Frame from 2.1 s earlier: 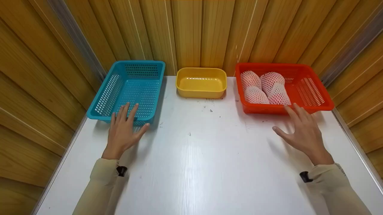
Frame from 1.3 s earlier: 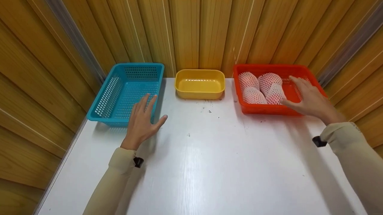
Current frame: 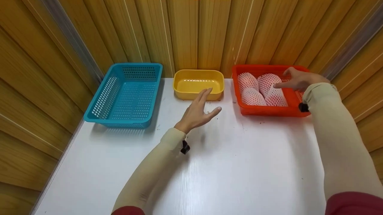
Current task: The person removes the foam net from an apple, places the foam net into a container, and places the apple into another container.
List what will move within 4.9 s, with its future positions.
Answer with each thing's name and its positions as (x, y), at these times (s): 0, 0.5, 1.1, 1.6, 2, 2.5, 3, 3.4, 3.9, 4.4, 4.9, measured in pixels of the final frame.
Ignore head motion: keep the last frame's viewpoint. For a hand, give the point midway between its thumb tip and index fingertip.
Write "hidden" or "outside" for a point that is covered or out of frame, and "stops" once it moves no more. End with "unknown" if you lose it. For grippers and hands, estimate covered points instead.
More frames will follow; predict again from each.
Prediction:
red apple: (276, 100) (276, 100) (276, 100) (276, 100) (274, 101) (273, 101) (274, 100) (274, 101) (274, 100) (277, 97) (281, 93)
left hand: (219, 100) (239, 100) (249, 101) stops
right hand: (282, 83) (281, 89) (277, 94) (275, 103) (275, 103) (274, 102) (274, 102) (275, 103) (276, 104) (279, 95) (284, 91)

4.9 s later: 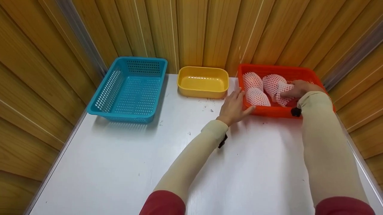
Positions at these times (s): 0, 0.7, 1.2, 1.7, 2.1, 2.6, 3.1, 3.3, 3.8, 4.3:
red apple: (287, 94) (292, 91) (296, 88) (296, 84) (294, 84) (294, 83) (294, 82) (295, 80) (295, 77) (286, 76)
white foam net sleeve: (284, 93) (290, 90) (294, 86) (293, 83) (292, 83) (291, 82) (291, 80) (292, 79) (291, 75) (282, 75)
left hand: (254, 101) (253, 102) (251, 101) (244, 101) (230, 102) (211, 104) (199, 106) (197, 106) (194, 106) (191, 106)
right hand: (289, 92) (293, 88) (296, 85) (299, 84) (298, 85) (296, 85) (296, 84) (297, 82) (297, 79) (287, 78)

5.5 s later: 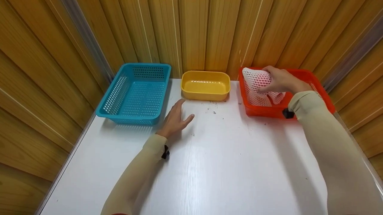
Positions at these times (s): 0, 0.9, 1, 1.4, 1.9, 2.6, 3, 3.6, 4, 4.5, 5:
red apple: (262, 82) (246, 86) (243, 87) (236, 89) (231, 92) (222, 98) (218, 101) (211, 105) (208, 107) (204, 110) (204, 110)
white foam net sleeve: (258, 80) (242, 85) (239, 86) (232, 88) (226, 91) (218, 97) (214, 101) (207, 105) (203, 107) (200, 110) (200, 109)
right hand: (262, 83) (246, 88) (244, 89) (238, 92) (232, 95) (223, 101) (219, 104) (212, 107) (209, 109) (205, 111) (205, 110)

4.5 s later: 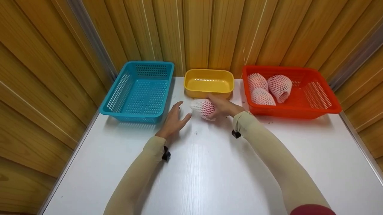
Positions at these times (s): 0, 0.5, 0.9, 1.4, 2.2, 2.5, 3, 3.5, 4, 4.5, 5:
white foam net sleeve: (203, 108) (203, 108) (203, 108) (204, 108) (207, 109) (208, 110) (212, 111) stops
left hand: (190, 109) (191, 109) (191, 109) (192, 107) (199, 107) (200, 108) (208, 109) (212, 112) stops
right hand: (209, 110) (208, 109) (208, 109) (212, 108) (219, 110) (221, 111) (226, 114) (229, 116) (231, 118) (231, 117) (226, 114)

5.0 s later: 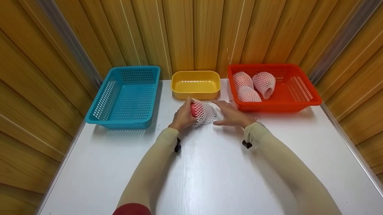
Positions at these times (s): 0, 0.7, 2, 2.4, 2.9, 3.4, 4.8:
red apple: (196, 110) (190, 111) (182, 113) (181, 113) (179, 113) (180, 113) (183, 113)
white foam net sleeve: (203, 112) (199, 112) (191, 113) (190, 113) (190, 111) (194, 106) (193, 79)
left hand: (200, 113) (193, 114) (187, 114) stops
right hand: (214, 114) (207, 113) (200, 113) (200, 112) (201, 109) (202, 102) (201, 83)

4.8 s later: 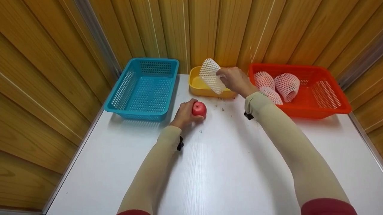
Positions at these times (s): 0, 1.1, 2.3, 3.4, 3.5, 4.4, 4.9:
white foam net sleeve: (212, 76) (213, 72) (221, 80) stops
right hand: (221, 80) (221, 76) (224, 87) (225, 87) (225, 87) (220, 84) (215, 86)

